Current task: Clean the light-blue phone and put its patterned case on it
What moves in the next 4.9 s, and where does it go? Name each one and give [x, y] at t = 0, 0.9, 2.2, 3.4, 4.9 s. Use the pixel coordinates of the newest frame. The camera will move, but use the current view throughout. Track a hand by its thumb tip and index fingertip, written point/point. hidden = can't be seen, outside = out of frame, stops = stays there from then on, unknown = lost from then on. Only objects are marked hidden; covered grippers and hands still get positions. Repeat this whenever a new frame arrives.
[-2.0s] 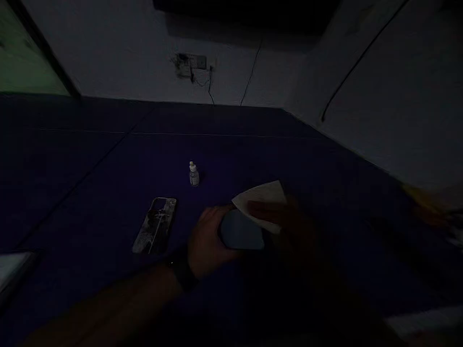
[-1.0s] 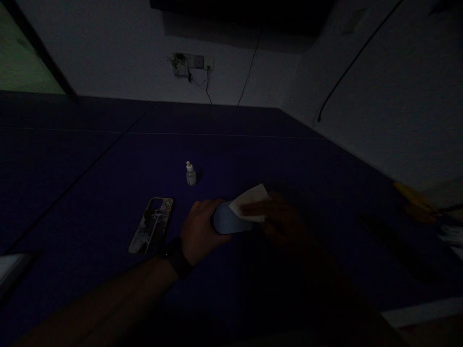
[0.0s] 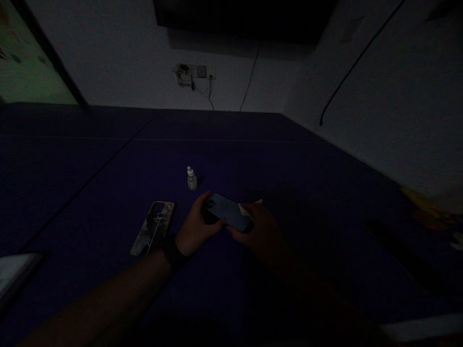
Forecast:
light-blue phone: [227, 213] [220, 231] [216, 218] [214, 240] [216, 243]
white cleaning wipe: [250, 207] [239, 233] [233, 205] [222, 219] [211, 220]
left hand: [224, 218]/[211, 193] [209, 207]/[214, 199] [224, 252]/[229, 235] [213, 270]/[231, 255] [227, 283]/[234, 280]
right hand: [230, 226]/[238, 207] [236, 244]/[226, 225] [237, 216]/[225, 207] [225, 237]/[214, 220] [215, 239]/[204, 220]

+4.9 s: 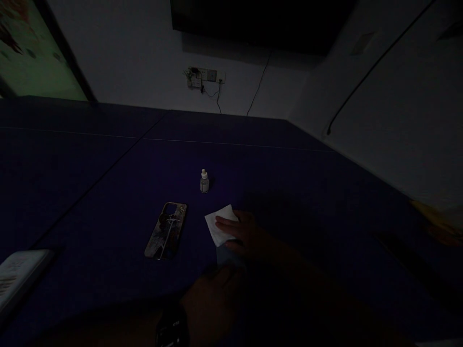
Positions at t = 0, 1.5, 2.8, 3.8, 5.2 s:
white cleaning wipe: [221, 225] [229, 219] [245, 227] [236, 243] [234, 237]
left hand: [240, 291]/[247, 288] [234, 290]/[245, 281] [234, 294]/[249, 281] [242, 318]/[246, 293] [241, 318]/[248, 293]
right hand: [226, 244]/[215, 224] [228, 234]/[221, 215] [244, 255]/[234, 229] [242, 266]/[227, 251] [232, 264]/[221, 241]

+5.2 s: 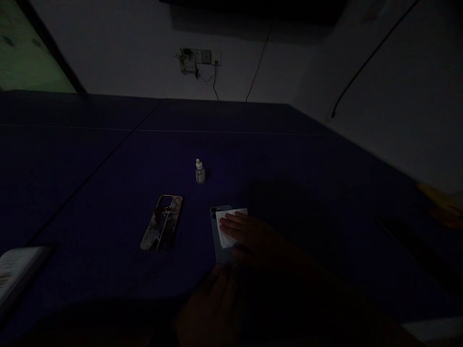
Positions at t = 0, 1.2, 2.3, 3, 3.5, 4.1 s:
white cleaning wipe: [231, 227] [229, 243] [237, 256] [231, 239] [236, 237] [233, 234]
left hand: [240, 305]/[247, 281] [246, 309]/[250, 292] [247, 301]/[250, 283] [248, 305]/[251, 287] [248, 306]/[250, 285] [246, 305]/[248, 283]
right hand: [230, 254]/[219, 232] [236, 280]/[221, 253] [247, 275]/[235, 269] [243, 262]/[227, 245] [240, 251]/[229, 242] [238, 249]/[226, 228]

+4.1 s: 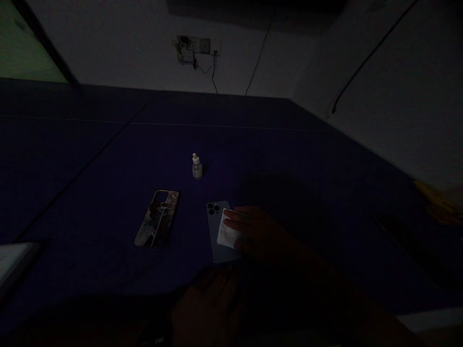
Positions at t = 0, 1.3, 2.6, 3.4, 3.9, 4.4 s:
white cleaning wipe: [229, 229] [223, 210] [215, 217] [217, 242] [235, 227] [250, 197]
left hand: [241, 300]/[244, 278] [240, 300]/[239, 272] [239, 299]/[239, 266] [240, 305]/[244, 283] [241, 295]/[246, 285] unknown
right hand: [234, 244]/[223, 224] [226, 238]/[218, 210] [215, 242]/[205, 218] [224, 267]/[211, 249] [245, 240]/[234, 231] [251, 188]/[247, 183]

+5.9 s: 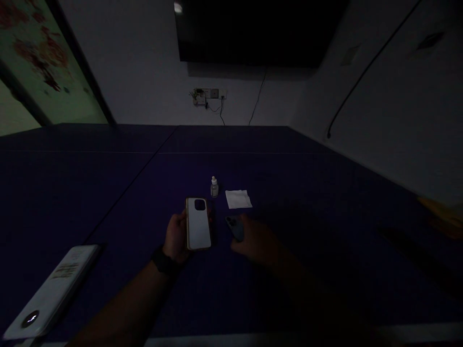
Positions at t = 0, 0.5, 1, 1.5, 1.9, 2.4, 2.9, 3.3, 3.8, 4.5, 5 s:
light-blue phone: [237, 231] [257, 215] [224, 227] [222, 232] [228, 238] [240, 218] [224, 214] [224, 214] [222, 221] [224, 234] [224, 239]
patterned phone case: [198, 224] [199, 225] [212, 230] [221, 231] [229, 237] [242, 218] [225, 213] [225, 214] [223, 221] [225, 233] [226, 237]
left hand: [191, 212]/[204, 204] [192, 213]/[205, 205] [209, 214]/[222, 212] [223, 222]/[222, 212] [229, 228]/[229, 218] [236, 238]/[236, 224] [212, 215]/[218, 216] [212, 217]/[217, 215] [217, 230]/[220, 219] [236, 240]/[233, 223] [234, 242]/[235, 225]
right hand: [234, 243]/[235, 225] [265, 202]/[246, 202] [229, 216]/[226, 214] [227, 220]/[232, 205] [237, 209]/[230, 212] [267, 200]/[258, 205] [249, 207]/[243, 207] [247, 208]/[243, 209] [237, 221]/[236, 208] [236, 230]/[237, 226] [236, 232]/[238, 230]

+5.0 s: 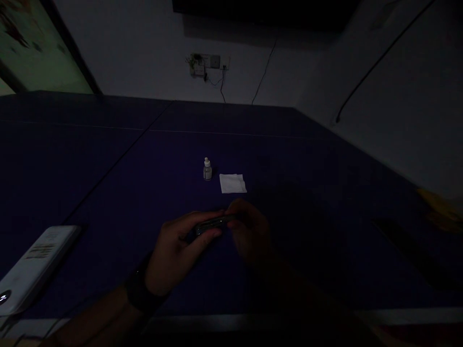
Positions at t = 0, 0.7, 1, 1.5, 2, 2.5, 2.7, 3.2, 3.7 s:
light-blue phone: [213, 226] [219, 226] [218, 217] [221, 216] [219, 209] [217, 214] [211, 224] [206, 229] [212, 212]
patterned phone case: [213, 226] [219, 226] [218, 217] [221, 216] [219, 209] [217, 214] [211, 224] [206, 229] [212, 212]
left hand: [221, 231]/[224, 213] [217, 232]/[227, 222] [219, 229]/[222, 209] [216, 226]/[220, 215] [201, 207]/[205, 201] [198, 198]/[203, 197] [198, 195]/[203, 197] [197, 194]/[202, 197] [197, 195]/[205, 188]
right hand: [224, 220]/[228, 218] [218, 231]/[224, 224] [230, 214]/[233, 209] [224, 219]/[224, 212] [236, 202]/[234, 194] [232, 204]/[228, 205] [224, 220]/[217, 209] [217, 226]/[209, 214] [222, 215]/[218, 208]

